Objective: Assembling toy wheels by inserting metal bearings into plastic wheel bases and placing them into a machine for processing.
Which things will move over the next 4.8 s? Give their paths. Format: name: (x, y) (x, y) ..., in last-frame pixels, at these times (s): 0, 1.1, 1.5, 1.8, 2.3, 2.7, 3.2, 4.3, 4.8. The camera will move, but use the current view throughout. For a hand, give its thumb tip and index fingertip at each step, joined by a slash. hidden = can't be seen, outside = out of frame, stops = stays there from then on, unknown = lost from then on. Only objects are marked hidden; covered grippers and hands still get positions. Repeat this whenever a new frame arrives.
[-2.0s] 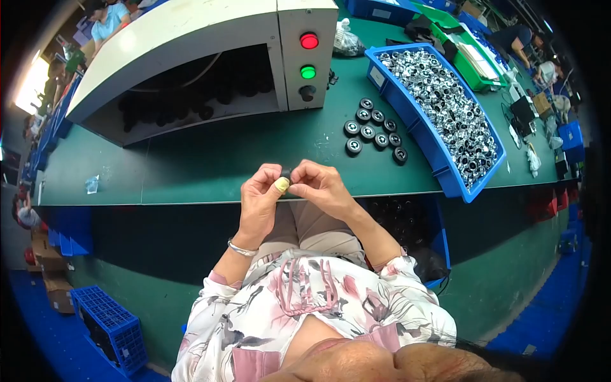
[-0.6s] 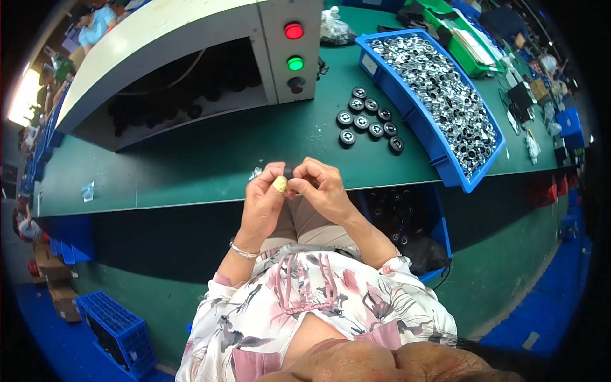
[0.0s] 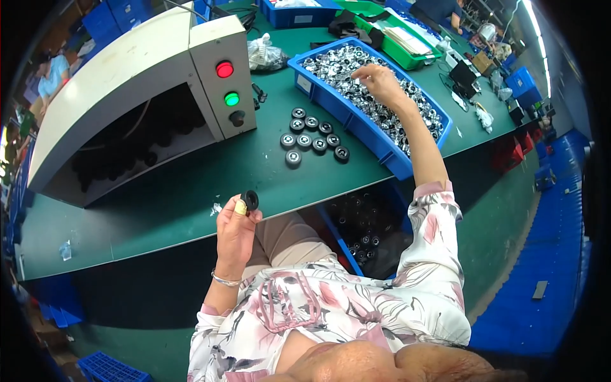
black toy wheel tire: (251, 200) (279, 157) (273, 166) (273, 167) (275, 182) (268, 188) (256, 181) (257, 190) (248, 191)
chrome wheel hub: hidden (294, 153) (284, 164) (280, 170) (280, 185) (272, 192) (258, 186) (260, 194) hidden
left hand: (240, 203)/(248, 200) (273, 162)/(279, 158) (266, 170)/(272, 165) (274, 173)/(275, 165) (275, 189)/(274, 179) (270, 195)/(266, 184) (259, 186)/(256, 181) (262, 196)/(258, 187) (253, 193)/(246, 186)
right hand: (359, 82)/(353, 78) (305, 156)/(303, 147) (289, 171)/(288, 157) (285, 178)/(283, 164) (285, 191)/(283, 173) (275, 197)/(275, 181) (261, 186)/(262, 176) (268, 196)/(264, 182) (263, 196)/(254, 179)

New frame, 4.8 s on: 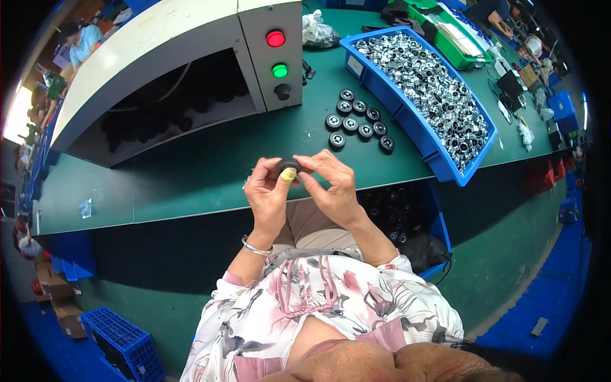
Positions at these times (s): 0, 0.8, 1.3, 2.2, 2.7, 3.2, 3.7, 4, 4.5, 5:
black toy wheel tire: (288, 167) (283, 171) (281, 166) (291, 170) (289, 168) (295, 171) (304, 173) (307, 171) (314, 164) (309, 164)
chrome wheel hub: hidden hidden (281, 167) (292, 173) (289, 171) (295, 171) (304, 174) (307, 171) (317, 163) (311, 164)
left hand: (293, 170)/(287, 163) (288, 175)/(284, 167) (283, 170)/(279, 159) (289, 174)/(290, 168) (287, 172)/(287, 164) (289, 171)/(292, 163) (288, 172)/(297, 170) (293, 169)/(299, 169) (295, 169)/(307, 164) (313, 172)/(306, 156)
right hand: (303, 175)/(298, 156) (294, 171)/(288, 161) (297, 171)/(292, 160) (300, 175)/(297, 162) (298, 176)/(296, 156) (307, 171)/(303, 161) (301, 184)/(302, 159) (302, 184)/(303, 157) (314, 177)/(313, 151) (322, 176)/(319, 149)

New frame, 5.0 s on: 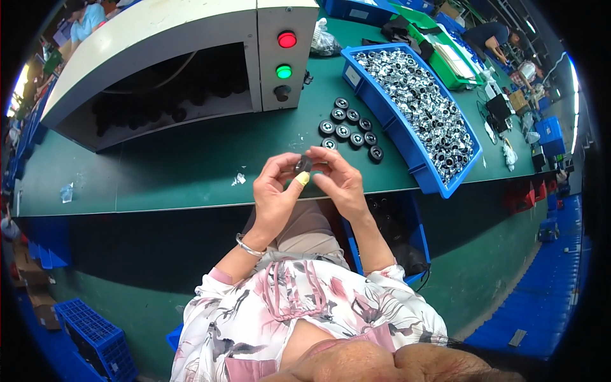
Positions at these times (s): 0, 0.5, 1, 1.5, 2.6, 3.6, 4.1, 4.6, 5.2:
black toy wheel tire: (303, 165) (303, 178) (301, 184) (301, 190) (320, 122) stops
chrome wheel hub: (304, 165) (302, 172) (301, 180) (300, 191) hidden (321, 119) stops
black toy wheel tire: hidden hidden hidden hidden (207, 160) (267, 179) (265, 235) (270, 233) (267, 240)
left hand: (304, 174)/(299, 158) (297, 185)/(297, 170) (300, 189)/(295, 177) (292, 195)/(295, 193) (212, 166)/(213, 154) (262, 185)/(268, 177) (265, 238)/(267, 237) (270, 239)/(271, 233) (264, 246)/(264, 241)
right hand: (313, 178)/(312, 152) (313, 182)/(311, 166) (307, 191)/(308, 178) (309, 194)/(317, 187) (321, 130)/(324, 115) (276, 187)/(275, 175) (272, 241)/(277, 236) (275, 238)/(278, 238) (273, 243)/(270, 239)

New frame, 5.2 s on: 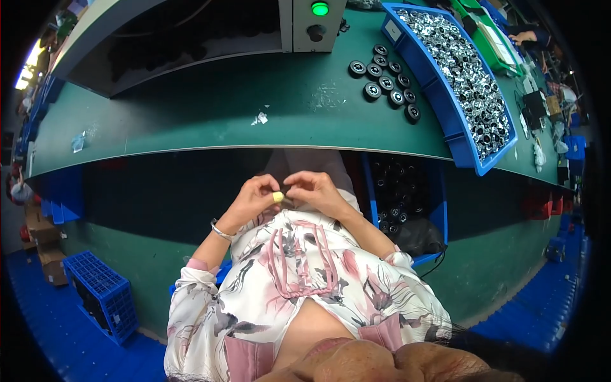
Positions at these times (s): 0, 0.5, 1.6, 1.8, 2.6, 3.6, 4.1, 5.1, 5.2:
black toy wheel tire: (284, 192) (289, 180) (314, 177) (309, 168) (310, 173) (308, 173) (310, 178) (307, 183) (309, 183)
left hand: (280, 198)/(281, 192) (286, 181)/(287, 179) (311, 182)/(316, 174) (307, 173)/(306, 170) (308, 177)/(312, 173) (306, 178)/(307, 177) (308, 185)/(308, 179) (307, 183)/(314, 174) (307, 186)/(314, 175)
right hand: (291, 196)/(288, 191) (291, 186)/(290, 186) (325, 185)/(324, 174) (319, 181)/(315, 172) (312, 177)/(312, 180) (315, 179)/(315, 172) (314, 175)/(312, 180) (311, 191)/(315, 189) (314, 191)/(317, 189)

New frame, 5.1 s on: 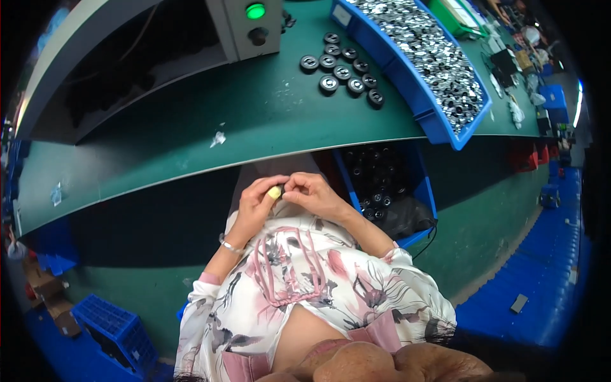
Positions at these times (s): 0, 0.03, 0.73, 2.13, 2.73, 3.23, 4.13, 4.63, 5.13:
black toy wheel tire: (281, 189) (282, 189) hidden (265, 147) (246, 166) (242, 188) (235, 189) (237, 186) (242, 188)
chrome wheel hub: hidden hidden hidden (274, 146) (249, 172) (247, 193) (237, 191) (240, 190) (244, 189)
left hand: (281, 189)/(286, 178) (281, 192)/(286, 180) (306, 196)/(301, 190) (268, 149)/(272, 142) (247, 177)/(245, 164) (247, 199)/(242, 186) (235, 192)/(235, 185) (235, 188)/(237, 179) (240, 189)/(242, 181)
right hand: (286, 196)/(290, 193) (288, 196)/(292, 193) (419, 59)/(418, 50) (284, 156)/(279, 144) (266, 171)/(253, 147) (255, 195)/(249, 179) (244, 193)/(240, 181) (248, 188)/(247, 176) (246, 195)/(248, 180)

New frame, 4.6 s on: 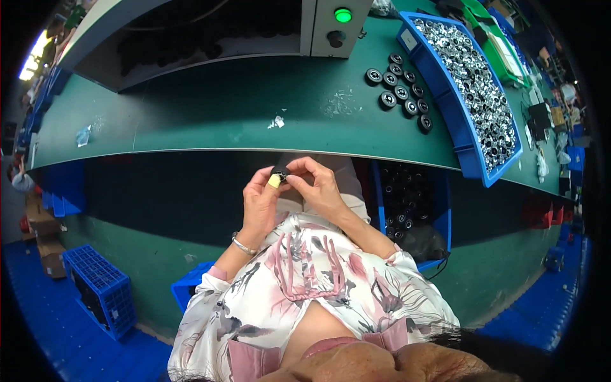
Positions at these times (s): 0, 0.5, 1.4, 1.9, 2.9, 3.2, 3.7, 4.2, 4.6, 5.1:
black toy wheel tire: (280, 174) (284, 176) (284, 175) (284, 172) (286, 175) (285, 178) (286, 172) (284, 177) (286, 176) (301, 181)
chrome wheel hub: (282, 178) (285, 178) (286, 179) hidden hidden hidden (287, 174) (286, 178) (287, 177) (301, 181)
left hand: (278, 175)/(281, 166) (281, 177)/(284, 170) (285, 178)/(287, 172) (284, 173)/(286, 168) (287, 179)/(290, 172) (286, 179)/(288, 177) (288, 178)/(287, 171) (286, 180)/(287, 174) (285, 177)/(288, 175) (288, 173)/(298, 179)
right hand: (290, 178)/(291, 167) (286, 184)/(292, 171) (291, 180)/(292, 168) (294, 174)/(292, 168) (297, 182)/(291, 164) (296, 184)/(291, 172) (296, 175)/(291, 168) (297, 179)/(290, 166) (294, 188)/(290, 168) (300, 192)/(301, 167)

